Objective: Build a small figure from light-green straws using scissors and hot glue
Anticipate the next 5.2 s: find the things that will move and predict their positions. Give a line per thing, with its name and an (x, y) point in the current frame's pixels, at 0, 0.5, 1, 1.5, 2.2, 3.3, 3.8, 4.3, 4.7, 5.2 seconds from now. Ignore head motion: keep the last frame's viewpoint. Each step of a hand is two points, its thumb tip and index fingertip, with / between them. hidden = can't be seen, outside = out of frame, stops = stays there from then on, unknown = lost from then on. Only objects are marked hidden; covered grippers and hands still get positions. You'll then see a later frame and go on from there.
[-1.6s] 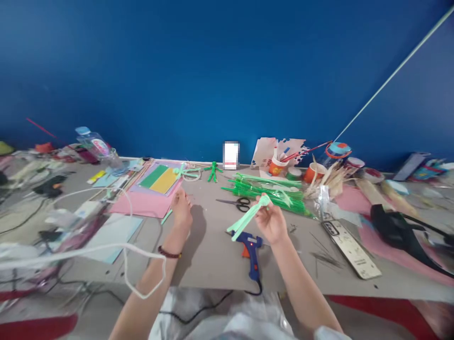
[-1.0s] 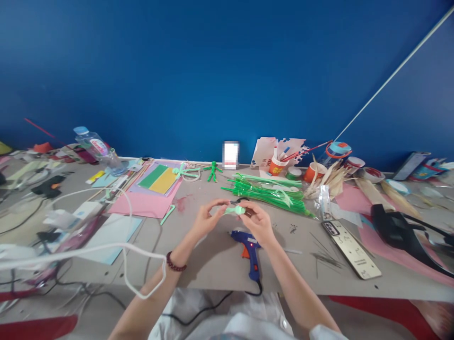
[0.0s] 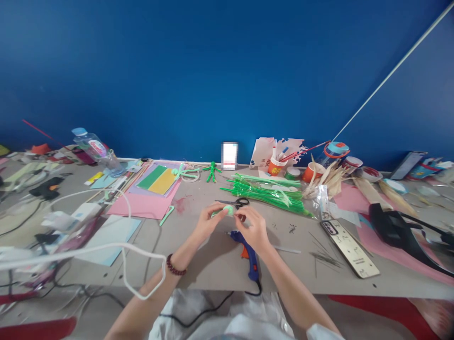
light-green straw figure with round head: (228, 212) (227, 209) (229, 211) (231, 213) (231, 215) (230, 217) (230, 213) (230, 213) (229, 217) (226, 222)
left hand: (228, 210)/(232, 212) (228, 210)/(231, 209) (230, 213)/(236, 211) (233, 215)/(238, 213) (230, 211)/(232, 217) (230, 212)/(231, 220) (232, 214)/(233, 218) (232, 215)/(234, 218) (231, 211)/(232, 220) (230, 216)/(228, 227)

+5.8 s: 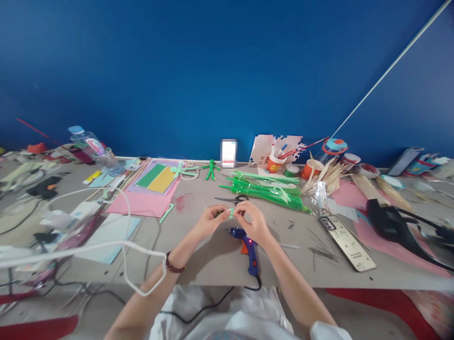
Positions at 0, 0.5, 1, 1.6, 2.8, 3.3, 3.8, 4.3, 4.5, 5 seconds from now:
light-green straw figure with round head: (230, 213) (229, 212) (230, 210) (228, 209) (219, 202) (219, 207) (228, 212) (228, 207) (230, 209) (229, 212)
left hand: (230, 211)/(230, 220) (232, 216)/(234, 215) (232, 213)/(234, 210) (231, 214)/(233, 206) (219, 204)/(219, 191) (217, 204)/(224, 198) (228, 212)/(234, 207) (228, 214)/(229, 198) (228, 215)/(231, 206) (229, 215)/(232, 209)
right hand: (236, 214)/(235, 216) (239, 214)/(236, 215) (238, 212)/(235, 213) (238, 211)/(233, 208) (242, 213)/(237, 206) (239, 214)/(235, 207) (235, 215)/(233, 211) stops

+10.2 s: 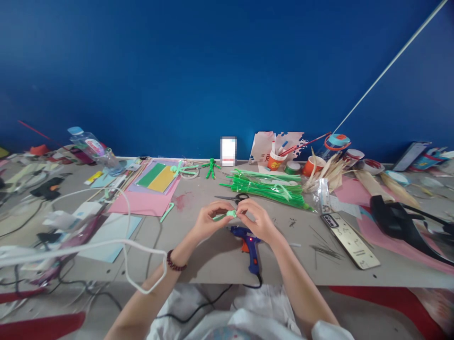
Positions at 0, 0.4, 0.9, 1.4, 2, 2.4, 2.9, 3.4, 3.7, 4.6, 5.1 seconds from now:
left hand: (232, 218)/(232, 212) (232, 218)/(232, 212) (232, 216)/(233, 209) (230, 215)/(233, 208) (230, 215)/(233, 210) (230, 216)/(233, 210) (230, 215)/(234, 209) (227, 211)/(227, 204) (230, 213)/(227, 202) (231, 213)/(232, 205) (231, 215)/(232, 208)
right hand: (240, 215)/(237, 217) (240, 213)/(238, 215) (239, 211)/(238, 214) (238, 212)/(236, 212) (239, 213)/(236, 212) (239, 210)/(236, 213) (238, 210)/(236, 213) (240, 212)/(230, 208) (238, 210)/(234, 206) (237, 209)/(236, 205) (237, 212)/(239, 210)

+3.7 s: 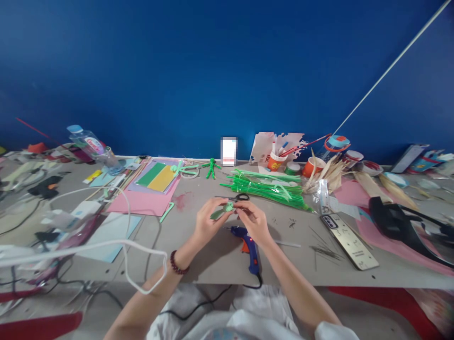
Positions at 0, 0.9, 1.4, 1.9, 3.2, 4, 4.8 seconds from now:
left hand: (230, 213)/(227, 203) (232, 213)/(233, 205) (231, 215)/(233, 208) (232, 215)/(234, 205) (231, 211)/(232, 207) (229, 208)/(231, 206) (228, 213)/(236, 208)

